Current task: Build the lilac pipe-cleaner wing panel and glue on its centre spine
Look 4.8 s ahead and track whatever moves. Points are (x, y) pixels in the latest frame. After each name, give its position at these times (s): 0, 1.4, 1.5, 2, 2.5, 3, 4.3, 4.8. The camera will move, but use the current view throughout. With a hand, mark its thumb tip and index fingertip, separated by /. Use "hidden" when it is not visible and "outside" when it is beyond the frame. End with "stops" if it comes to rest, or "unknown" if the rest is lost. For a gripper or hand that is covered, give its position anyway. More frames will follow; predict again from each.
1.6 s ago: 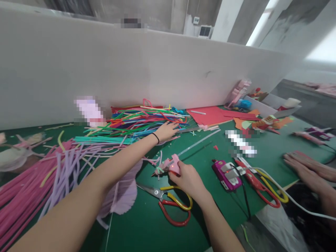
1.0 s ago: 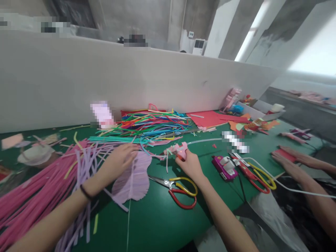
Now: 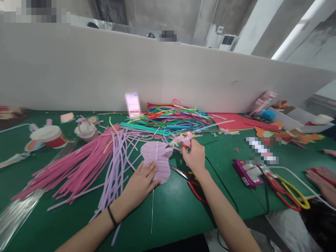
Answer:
pink hot glue gun: (184, 141) (173, 153) (173, 153) (186, 137) (181, 149) (180, 154) stops
left hand: (159, 181)/(160, 169) (142, 163)/(143, 161) (143, 165)/(143, 163) (133, 165)/(129, 166) (132, 160)/(132, 160) (135, 160)/(136, 160) (137, 161)/(139, 161) (137, 161)/(138, 161)
right hand: (184, 146)/(187, 144) (176, 157)/(179, 158) (176, 157)/(179, 158) (181, 147)/(185, 142) (173, 155)/(176, 158) (174, 161)/(175, 163) (173, 159)/(173, 157) (176, 161)/(177, 163)

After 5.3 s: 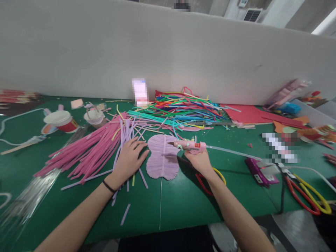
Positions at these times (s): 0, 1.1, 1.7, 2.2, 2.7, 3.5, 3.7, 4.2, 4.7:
pink hot glue gun: (191, 146) (184, 146) (187, 146) (190, 147) (195, 143) (200, 135) (199, 135) (193, 140) (201, 136)
lilac pipe-cleaner wing panel: (163, 157) (162, 157) (163, 157) (163, 157) (164, 157) (144, 147) (150, 152) (169, 160) (174, 148)
left hand: (149, 153)/(150, 146) (156, 180)/(160, 151) (156, 180)/(159, 150) (157, 177)/(159, 149) (162, 181)/(157, 182) (122, 147)/(122, 152) (129, 143)/(127, 148) (150, 131)/(154, 138) (161, 140)/(162, 138)
right hand: (188, 152)/(188, 154) (178, 151)/(175, 144) (183, 153)/(182, 156) (186, 152)/(185, 155) (186, 146)/(185, 149) (194, 137)/(194, 142) (190, 141)/(188, 140) (183, 151)/(180, 143) (188, 143)/(191, 142)

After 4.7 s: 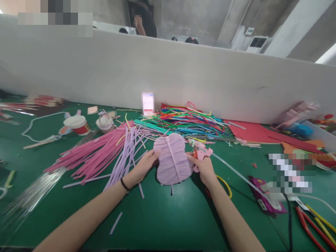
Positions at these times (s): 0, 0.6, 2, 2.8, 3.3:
pink hot glue gun: (200, 150) (194, 150) (183, 160) (191, 158) (189, 159)
lilac pipe-cleaner wing panel: (172, 160) (167, 162) (171, 171) stops
left hand: (160, 151)/(162, 148) (155, 151)/(159, 150) (164, 160)/(165, 166) stops
right hand: (187, 156)/(190, 155) (186, 158)/(186, 155) (183, 163)/(182, 165) (182, 159)/(184, 158) (179, 160)/(180, 160)

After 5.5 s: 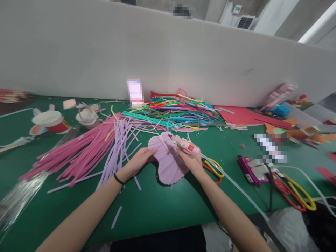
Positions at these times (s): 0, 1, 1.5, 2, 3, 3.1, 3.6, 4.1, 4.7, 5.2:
pink hot glue gun: (187, 146) hidden hidden (189, 144) (200, 136) (200, 136) (198, 138) (195, 139) (192, 140) (180, 147)
lilac pipe cleaner: hidden hidden hidden (122, 141) (165, 178) (164, 173) (161, 156) (161, 154) stops
left hand: (160, 150)/(163, 155) (140, 142)/(139, 139) (119, 136)/(117, 138) (123, 138)/(119, 139) (160, 181)/(170, 183) (163, 184)/(173, 187) (162, 156)/(167, 156) stops

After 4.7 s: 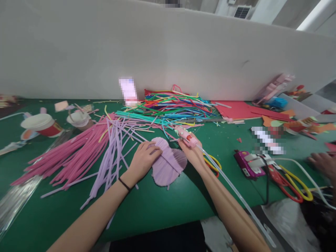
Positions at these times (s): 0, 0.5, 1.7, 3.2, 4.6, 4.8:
pink hot glue gun: (187, 137) (175, 145) (173, 147) (173, 149) (177, 150) (178, 147)
lilac pipe cleaner: (157, 153) (155, 151) (146, 142) (151, 147) (156, 152) (156, 153)
left hand: (159, 155)/(162, 153) (158, 156)/(162, 153) (139, 145)/(142, 143) (152, 152)/(155, 147) (156, 162)/(161, 153) (156, 162)/(161, 153)
right hand: (179, 140)/(182, 141) (170, 161)/(176, 151) (169, 164)/(174, 152) (170, 164)/(172, 154) (177, 168)/(175, 154) (175, 160)/(177, 151)

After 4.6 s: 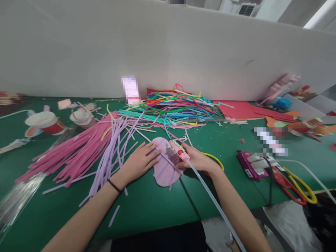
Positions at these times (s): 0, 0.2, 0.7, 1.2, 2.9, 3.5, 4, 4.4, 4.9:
pink hot glue gun: (179, 150) (180, 147) (189, 137) (187, 137) hidden (169, 134) (170, 139) (163, 143) (156, 148)
lilac pipe-cleaner wing panel: (166, 163) (166, 163) (166, 163) (166, 163) hidden (158, 163) (156, 165) (154, 170) (157, 168)
left hand: (158, 161)/(163, 152) (158, 161)/(163, 152) (147, 149)/(152, 140) (143, 143)/(148, 143) (146, 152)/(146, 140) (142, 148)/(146, 143) (147, 150)/(149, 151) (150, 148)/(152, 150) (147, 149)/(149, 152)
right hand: (179, 167)/(177, 153) (177, 160)/(179, 151) (183, 139)/(182, 146) (182, 140)/(182, 146) unknown

